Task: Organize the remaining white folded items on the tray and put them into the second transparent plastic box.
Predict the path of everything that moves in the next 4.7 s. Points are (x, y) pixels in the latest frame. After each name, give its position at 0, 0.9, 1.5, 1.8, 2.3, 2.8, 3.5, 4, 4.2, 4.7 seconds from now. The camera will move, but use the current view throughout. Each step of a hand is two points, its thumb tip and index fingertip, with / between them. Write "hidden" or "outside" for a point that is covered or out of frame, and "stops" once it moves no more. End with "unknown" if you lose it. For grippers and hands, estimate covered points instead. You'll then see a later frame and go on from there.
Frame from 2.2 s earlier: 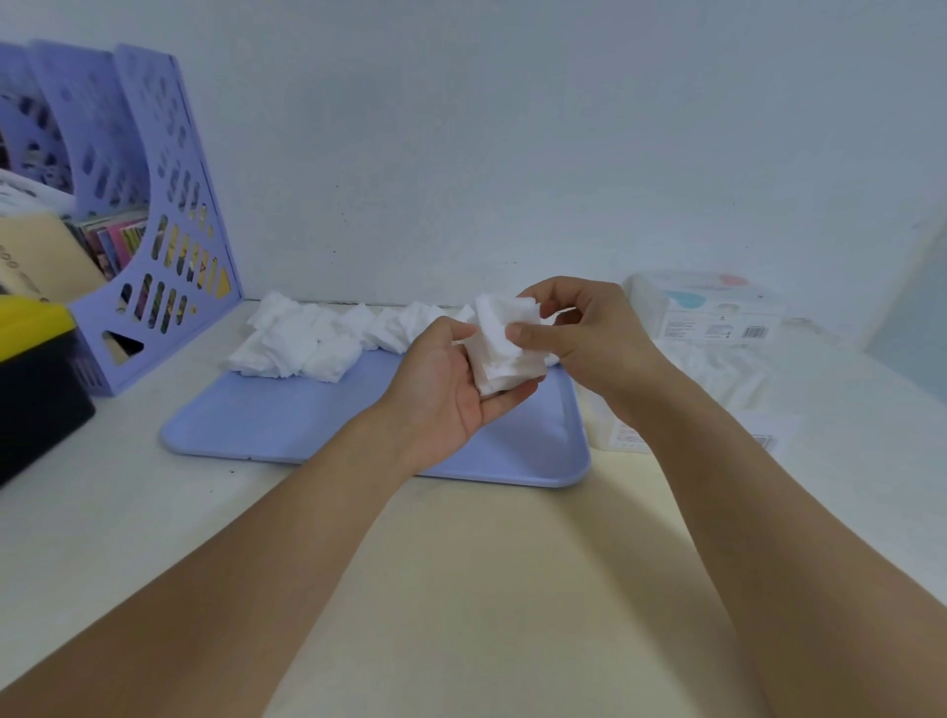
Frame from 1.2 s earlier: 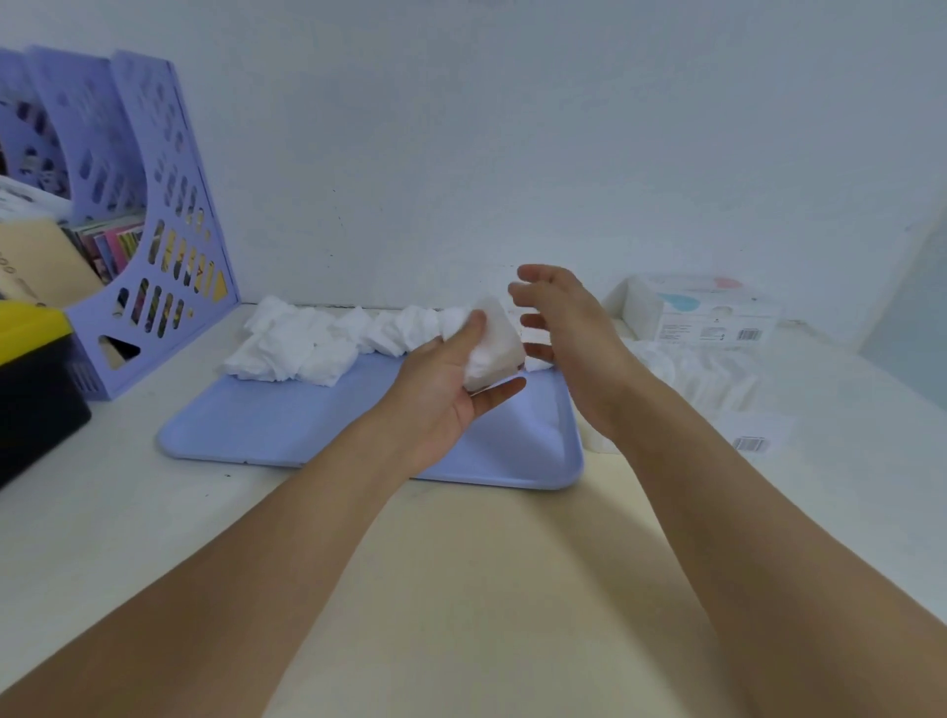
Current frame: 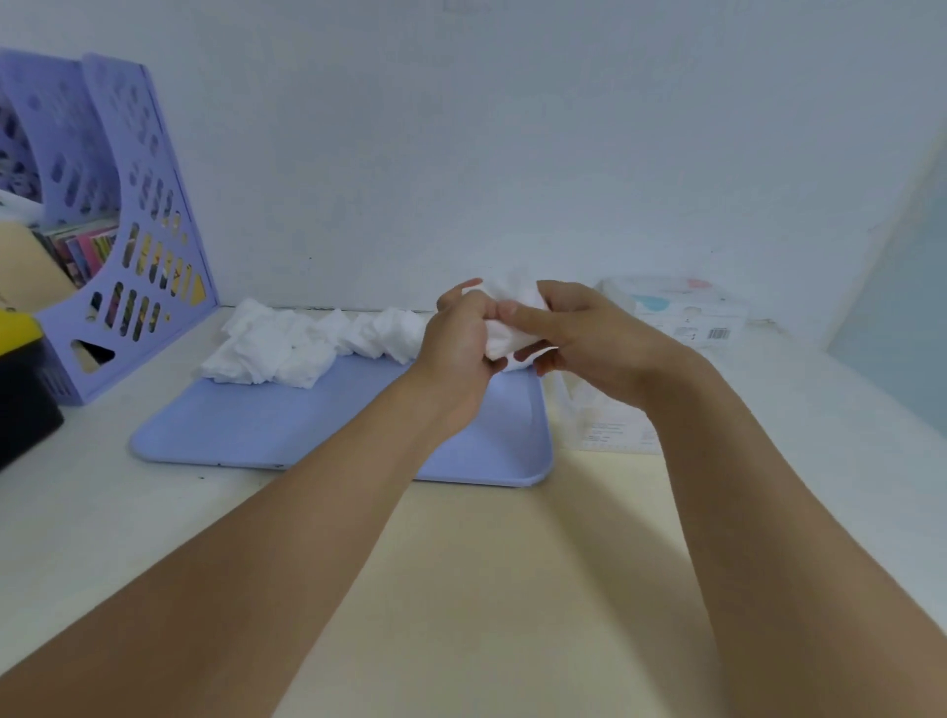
stack of white folded pads: (511, 320) (566, 353) (598, 372) (591, 364) hidden hidden hidden hidden hidden hidden
stack of white folded pads: (269, 355) (269, 355) (269, 355) (269, 355) (269, 355) (269, 355) (285, 363) (415, 381) (446, 378) (437, 394)
left hand: (498, 313)/(494, 291) (561, 377)/(572, 371) (562, 363)/(552, 378) (556, 364)/(549, 395) (555, 364)/(553, 385) (343, 297)/(355, 299) (278, 332)/(256, 337) (414, 384)/(410, 378) (461, 396)/(454, 382) (417, 382)/(425, 354)
right hand: (498, 307)/(499, 332) (575, 379)/(606, 371) (611, 337)/(633, 319) (589, 393)/(594, 336) (574, 362)/(578, 374) (387, 337)/(384, 326) (291, 362)/(304, 367) (407, 394)/(414, 395) (455, 389)/(462, 395) (428, 362)/(474, 389)

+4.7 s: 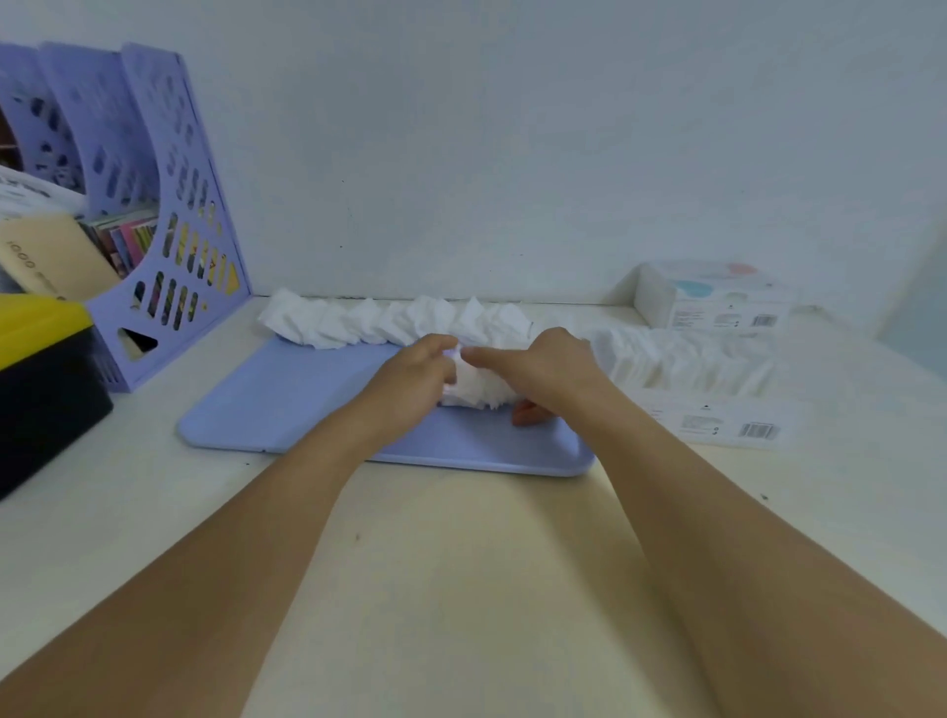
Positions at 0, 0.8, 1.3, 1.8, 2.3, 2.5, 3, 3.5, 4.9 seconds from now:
stack of white folded pads: (476, 382) (504, 320) (494, 317) (473, 338) (477, 331) (478, 330) (485, 326) (477, 367) (476, 368)
left hand: (456, 370)/(462, 342) (456, 355)/(430, 303) (478, 277)/(472, 289) (497, 315)/(516, 321) (515, 329)/(533, 336) (504, 330)/(508, 325) (512, 344)/(467, 298) (465, 388)/(429, 389) (493, 288)/(536, 301)
right hand: (468, 349)/(515, 377) (503, 321)/(497, 316) (495, 314)/(480, 306) (470, 392)/(452, 254) (467, 371)/(457, 258) (473, 376)/(460, 278) (486, 302)/(486, 311) (484, 346)/(470, 343) (463, 271)/(471, 270)

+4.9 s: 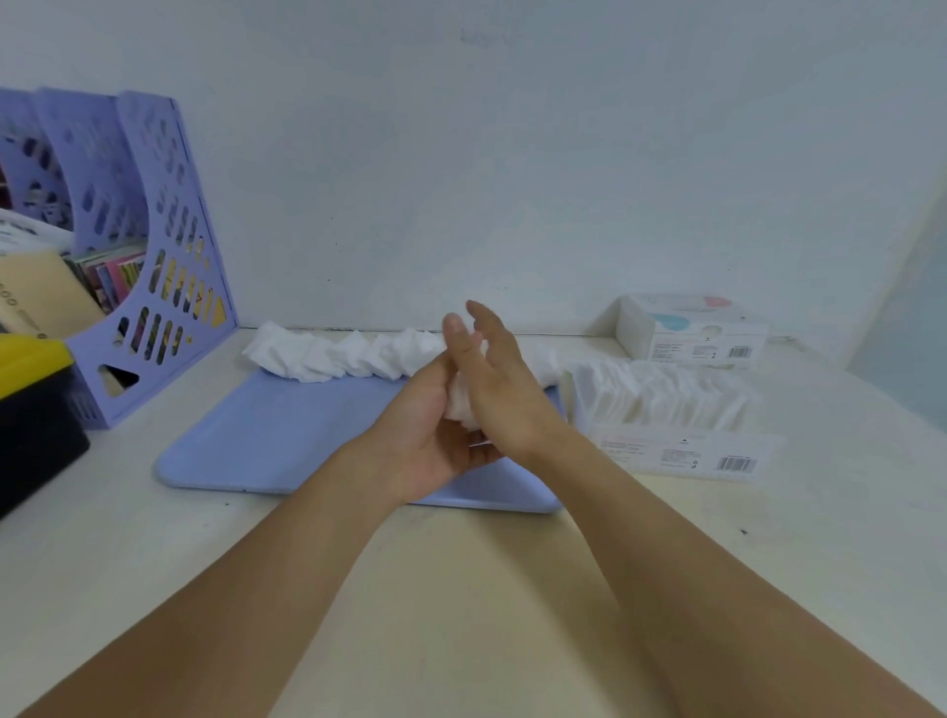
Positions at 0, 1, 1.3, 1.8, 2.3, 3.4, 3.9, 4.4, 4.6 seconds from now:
stack of white folded pads: (462, 400) (466, 362) (465, 380) (470, 379) (458, 393) (454, 373) (609, 312) (602, 364) (614, 375)
left hand: (475, 327)/(517, 338) (450, 304)/(507, 340) (464, 332)/(501, 345) (472, 324)/(500, 346) (480, 353)/(495, 357) (422, 342)/(471, 340) (582, 400)/(534, 340) (629, 443)/(575, 361) (638, 447)/(599, 414)
right hand: (445, 312)/(455, 308) (432, 406)/(440, 323) (450, 436)/(448, 292) (437, 438)/(442, 305) (432, 455)/(427, 312) (446, 391)/(441, 325) (599, 292)/(592, 297) (586, 337)/(587, 357) (597, 356)/(620, 377)

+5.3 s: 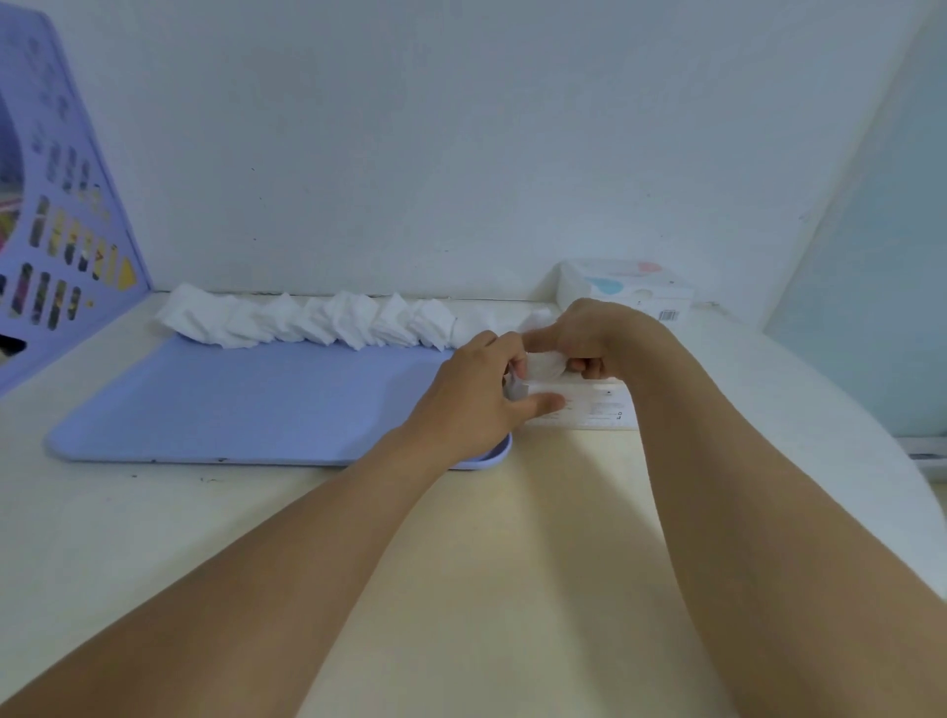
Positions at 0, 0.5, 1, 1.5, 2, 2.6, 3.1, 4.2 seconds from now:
stack of white folded pads: (481, 327) (481, 327) (481, 327) (481, 327) (481, 327) (481, 327) (481, 327) (459, 329)
left hand: (560, 402)/(518, 381) (565, 400)/(520, 380) (561, 402)/(518, 381) (561, 395)/(519, 379) (564, 401)/(523, 377) (565, 398)/(522, 363) (556, 393)/(520, 368) (395, 325)/(393, 324)
right hand: (515, 343)/(559, 360) (522, 342)/(547, 336) (515, 352)/(522, 355) (526, 355)/(541, 347) (523, 361)/(527, 367) (543, 307)/(554, 307) (533, 357)/(534, 375) (466, 334)/(497, 324)

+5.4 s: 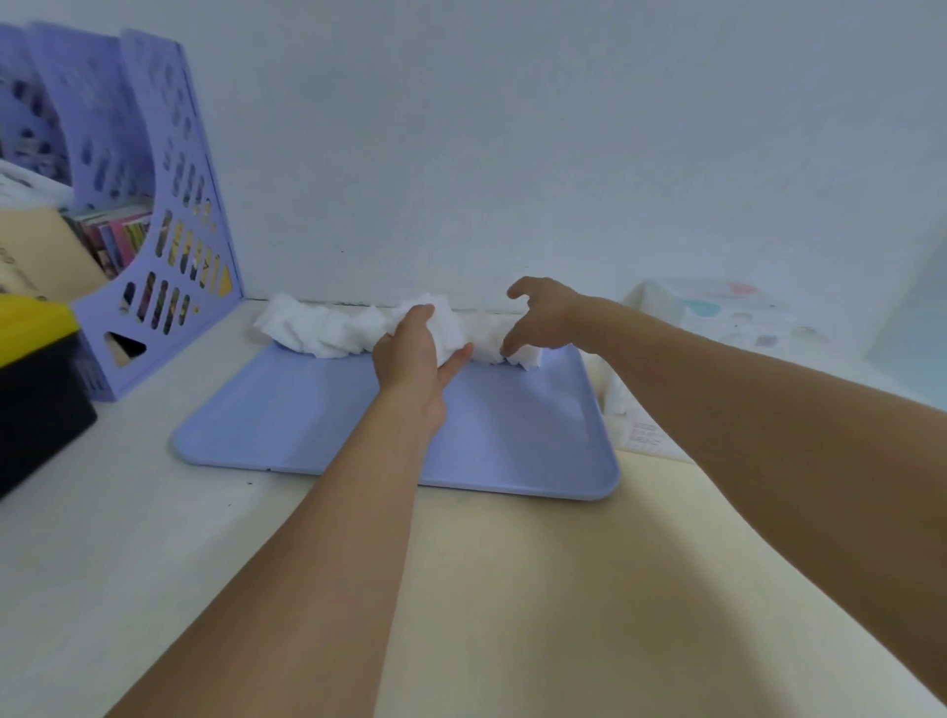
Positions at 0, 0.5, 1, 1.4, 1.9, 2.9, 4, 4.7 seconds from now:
stack of white folded pads: (503, 339) (501, 335) (555, 292) (619, 329) (602, 340) (610, 335) (599, 336) (610, 339)
left hand: (433, 308)/(420, 315) (437, 321)/(413, 316) (483, 326)/(478, 318) (577, 352)/(581, 343) (579, 343)/(597, 332) (577, 327)/(597, 333) (556, 331)/(585, 325) (567, 317)/(601, 326)
right hand: (503, 352)/(511, 295) (530, 349)/(515, 327) (565, 299)/(554, 285) (619, 308)/(611, 307) (601, 323)/(590, 323) (608, 318)/(612, 322) (600, 334)/(601, 334) (598, 334)/(607, 311)

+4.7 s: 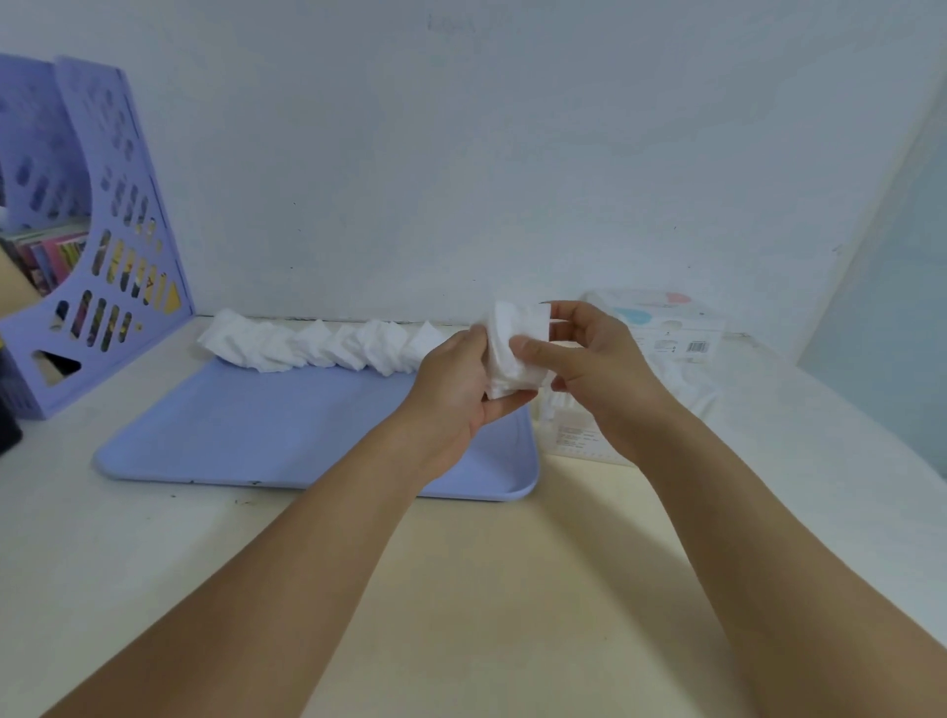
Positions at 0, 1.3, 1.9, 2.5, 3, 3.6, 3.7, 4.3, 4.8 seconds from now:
stack of white folded pads: (516, 346) (495, 347) (511, 359) (527, 349) (513, 357) stops
left hand: (486, 327)/(521, 334) (480, 308)/(540, 331) (528, 337)/(544, 344) (513, 334)/(525, 344) (499, 314)/(532, 343) (522, 358)/(532, 357) (515, 361)/(528, 357) (507, 349)/(521, 353) (522, 344)/(539, 355)
right hand: (514, 342)/(527, 320) (474, 407)/(492, 292) (488, 410)/(501, 289) (501, 388)/(519, 280) (496, 400)/(505, 298) (497, 399)/(499, 319) (497, 398)/(499, 319) (504, 398)/(506, 310) (486, 412)/(499, 303)

